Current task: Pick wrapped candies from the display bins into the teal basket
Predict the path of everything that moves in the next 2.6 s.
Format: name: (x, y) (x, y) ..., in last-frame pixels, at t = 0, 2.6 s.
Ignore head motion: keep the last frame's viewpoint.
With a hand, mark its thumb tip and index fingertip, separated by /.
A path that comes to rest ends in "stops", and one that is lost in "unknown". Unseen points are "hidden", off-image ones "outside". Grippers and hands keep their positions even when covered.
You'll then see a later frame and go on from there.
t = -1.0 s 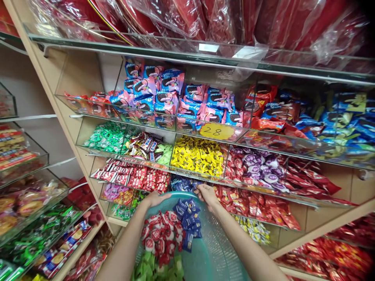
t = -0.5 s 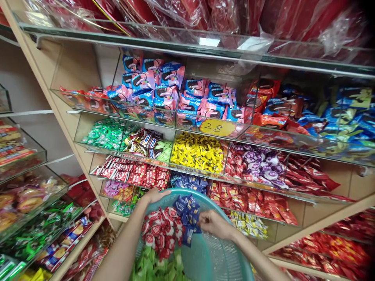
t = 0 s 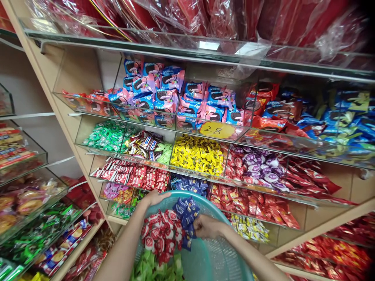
right hand: (199, 235)/(201, 237) (191, 208)/(198, 211)

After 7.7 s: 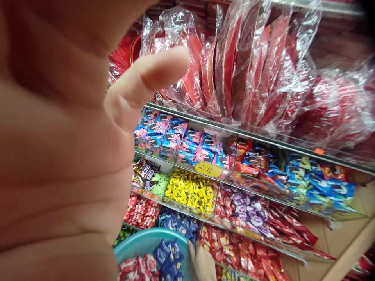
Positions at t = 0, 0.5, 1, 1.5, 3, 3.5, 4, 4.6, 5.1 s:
teal plastic basket: (155, 264) (148, 271) (156, 245) (155, 272) (157, 277) (157, 279) (159, 280) (158, 279) (154, 278)
blue wrapped candy: hidden hidden hidden hidden (187, 224) (190, 230) (179, 265) hidden hidden
right hand: (192, 243)/(193, 249) (194, 241)/(195, 249) (187, 242)/(190, 241) (189, 243)/(190, 249) (187, 222)/(187, 231) (192, 222)/(192, 234) (176, 263)/(183, 275) (183, 223)/(183, 228) (169, 224)/(177, 218)

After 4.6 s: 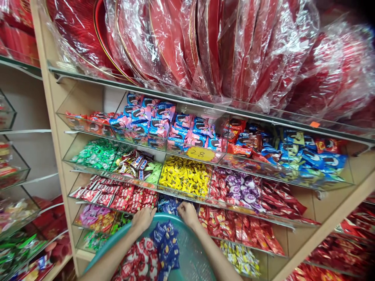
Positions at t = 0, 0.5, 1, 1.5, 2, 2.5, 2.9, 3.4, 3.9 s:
teal plastic basket: (158, 259) (154, 259) (155, 259) (155, 261) (156, 264) stops
blue wrapped candy: hidden hidden hidden (172, 207) (175, 204) (180, 241) (179, 251) (185, 242) (182, 249)
right hand: (178, 208)/(179, 213) (166, 210)/(174, 204) (166, 212)/(174, 204) (170, 209)/(173, 207) (173, 202)/(174, 203) (183, 235)/(185, 239) (186, 246)/(185, 245) (192, 242)/(190, 240) (188, 248)/(184, 240)

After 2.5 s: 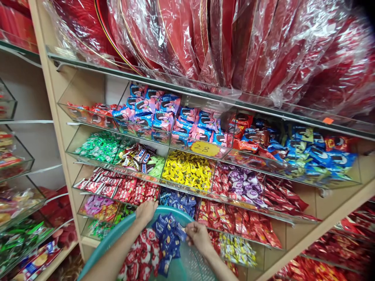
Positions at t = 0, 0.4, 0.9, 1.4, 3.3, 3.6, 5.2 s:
blue wrapped candy: (182, 233) (181, 241) (187, 233) (184, 239) (183, 244) stops
blue wrapped candy: hidden hidden hidden hidden (179, 199) (184, 214) hidden
right hand: (184, 226)/(187, 230) (187, 237)/(187, 236) (194, 233)/(191, 232) (189, 239)/(186, 232) (181, 193)/(180, 197) (187, 214)/(191, 220) unknown

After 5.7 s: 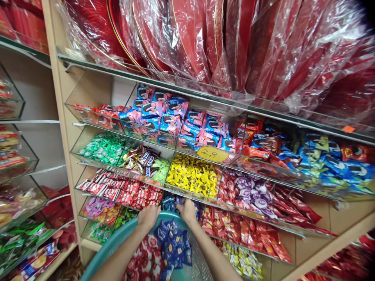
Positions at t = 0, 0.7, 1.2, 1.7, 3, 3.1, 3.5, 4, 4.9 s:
teal plastic basket: (159, 258) (160, 261) (159, 257) (160, 252) (163, 267) (163, 267) (162, 266) (162, 265) (161, 260)
right hand: (179, 204)/(182, 203) (190, 231)/(187, 217) (185, 223)/(185, 221) unknown

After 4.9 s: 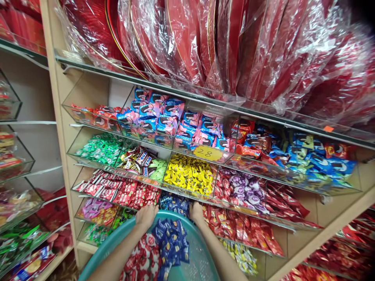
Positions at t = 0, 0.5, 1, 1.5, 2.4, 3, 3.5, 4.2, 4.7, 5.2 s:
blue wrapped candy: hidden hidden (185, 206) (179, 232) hidden hidden hidden hidden hidden hidden
blue wrapped candy: hidden hidden hidden hidden hidden hidden hidden (176, 204) (183, 205) (179, 234)

